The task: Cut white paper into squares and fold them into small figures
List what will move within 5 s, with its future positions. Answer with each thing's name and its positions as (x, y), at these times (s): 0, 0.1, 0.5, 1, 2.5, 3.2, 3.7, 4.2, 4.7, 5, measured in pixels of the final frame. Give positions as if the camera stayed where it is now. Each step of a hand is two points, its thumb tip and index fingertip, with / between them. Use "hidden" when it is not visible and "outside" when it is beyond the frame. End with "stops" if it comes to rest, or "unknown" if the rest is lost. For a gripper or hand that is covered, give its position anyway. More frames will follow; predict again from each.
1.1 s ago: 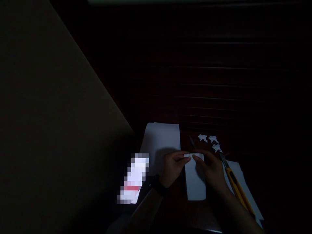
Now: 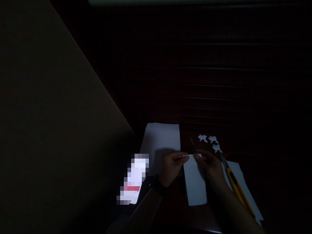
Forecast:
small folded white paper: (195, 180) (194, 180) (193, 177) (196, 177) (192, 189) (185, 176) (189, 178) (187, 175) (189, 166) (193, 173)
left hand: (189, 157)/(188, 154) (188, 156)/(188, 154) (187, 155)/(188, 153) (188, 157)/(188, 154) (189, 163)/(183, 169) (179, 154)/(175, 161) (186, 159)/(184, 164) (181, 155)/(181, 156) (180, 152)/(181, 152) (186, 163)/(186, 162)
right hand: (198, 156)/(197, 152) (198, 156)/(196, 157) (197, 157)/(198, 163) (199, 156)/(197, 159) (188, 169)/(192, 178) (201, 171)/(204, 181) (194, 167)/(191, 170) (202, 171)/(199, 175) (201, 157)/(198, 155) (197, 161)/(199, 164)

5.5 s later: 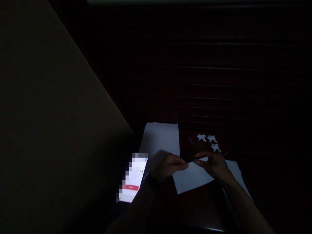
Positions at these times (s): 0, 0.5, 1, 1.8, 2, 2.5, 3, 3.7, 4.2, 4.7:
small folded white paper: (194, 176) (201, 168) (191, 150) (191, 171) (189, 169) (192, 169) (192, 172) (192, 162) (198, 157) (199, 157)
left hand: (188, 165)/(190, 170) (181, 158)/(183, 161) (184, 153)/(187, 156) (181, 150)/(182, 158) (180, 149)/(180, 158) (188, 156)/(189, 160) (186, 154)/(187, 151) (185, 154)/(186, 158) (194, 171)/(191, 167) (195, 175)/(192, 171)
right hand: (197, 161)/(196, 157) (208, 156)/(207, 151) (205, 152)/(204, 147) (193, 169)/(192, 177) (194, 166)/(192, 177) (199, 156)/(194, 159) (199, 160)/(197, 165) (197, 157)/(196, 163) (203, 152)/(203, 157) (204, 152)/(206, 155)

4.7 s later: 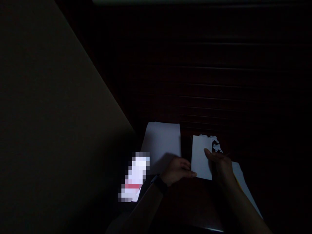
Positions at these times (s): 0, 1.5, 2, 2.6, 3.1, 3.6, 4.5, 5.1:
small folded white paper: (201, 157) (192, 154) (193, 156) (193, 154) (192, 152) (192, 160) (192, 159) (194, 157)
left hand: (197, 176)/(194, 172) (188, 153)/(190, 155) (194, 160)/(189, 148) (182, 150)/(184, 145) (178, 147)/(181, 142) (183, 150)/(191, 150) (186, 157)/(189, 157) (185, 154)/(185, 148)
right hand: (206, 152)/(208, 156) (196, 158)/(197, 146) (194, 166)/(197, 146) (206, 153)/(200, 150) (212, 148)/(205, 145) (196, 158)/(199, 165) (200, 164)/(195, 155) (203, 160)/(197, 162)

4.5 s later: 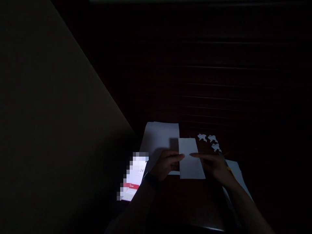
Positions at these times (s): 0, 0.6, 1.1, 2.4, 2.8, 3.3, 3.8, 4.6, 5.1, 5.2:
small folded white paper: (190, 159) (192, 156) (192, 154) (189, 159) (191, 156) (191, 163) (193, 165) (193, 167) (194, 170) (194, 170)
left hand: (184, 156)/(187, 157) (183, 153)/(184, 147) (183, 149)/(184, 143) (183, 151)/(183, 144) (184, 153)/(185, 152) (188, 155)/(187, 148) (188, 156)/(188, 153) (190, 157)/(188, 155) (191, 159)/(191, 156) (191, 160)/(191, 156)
right hand: (199, 163)/(193, 154) (201, 160)/(195, 161) (198, 155)/(196, 164) (197, 160)/(195, 165) (200, 156)/(201, 164) (197, 157)/(195, 157) (198, 156)/(196, 154) (198, 158)/(197, 158) (196, 160)/(195, 160) (196, 159)/(195, 160)

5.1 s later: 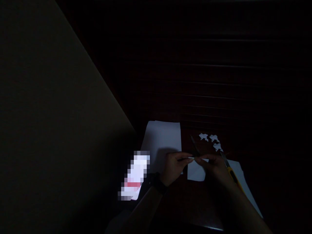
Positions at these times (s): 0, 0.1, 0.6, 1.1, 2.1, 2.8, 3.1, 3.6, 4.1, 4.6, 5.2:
small folded white paper: (196, 170) (196, 170) (197, 169) (197, 169) (195, 168) (194, 166) (193, 164) (192, 162) (191, 164) (185, 175) (189, 176)
left hand: (193, 159)/(193, 156) (193, 159)/(193, 156) (194, 160)/(192, 156) (194, 161)/(193, 157) (189, 156)/(190, 157) (186, 154)/(187, 155) (186, 153)/(187, 154) (184, 152)/(185, 153) (185, 153)/(186, 156) (185, 154)/(182, 161) (192, 160)/(190, 165)
right hand: (198, 160)/(196, 160) (198, 159)/(197, 159) (199, 160)/(198, 159) (199, 160)/(199, 160) (201, 156)/(200, 158) (199, 157)/(198, 163) (199, 158)/(200, 166) (197, 158)/(197, 166) (197, 161)/(197, 171) (195, 169)/(198, 181) (196, 163)/(192, 167)

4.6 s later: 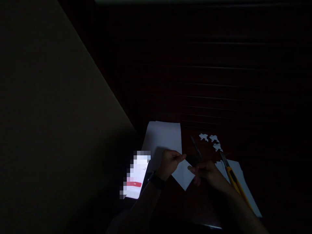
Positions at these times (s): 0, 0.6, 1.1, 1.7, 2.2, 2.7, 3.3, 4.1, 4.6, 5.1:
small folded white paper: (184, 174) (189, 174) (188, 177) (184, 181) (189, 199) (201, 229) outside outside (199, 231) outside
left hand: (185, 153)/(182, 160) (191, 160)/(190, 165) (189, 157)/(188, 163) (184, 162)/(184, 167) (183, 177)/(182, 183) (197, 219)/(197, 215) (201, 232)/(200, 221) (199, 227)/(207, 230) (193, 227)/(199, 225) outside
right hand: (194, 168)/(197, 180) (195, 163)/(191, 166) (193, 164)/(191, 170) (189, 173)/(187, 173) (205, 189)/(205, 197) (209, 216)/(207, 219) (207, 225)/(202, 216) outside/(219, 222) outside outside/(209, 222)

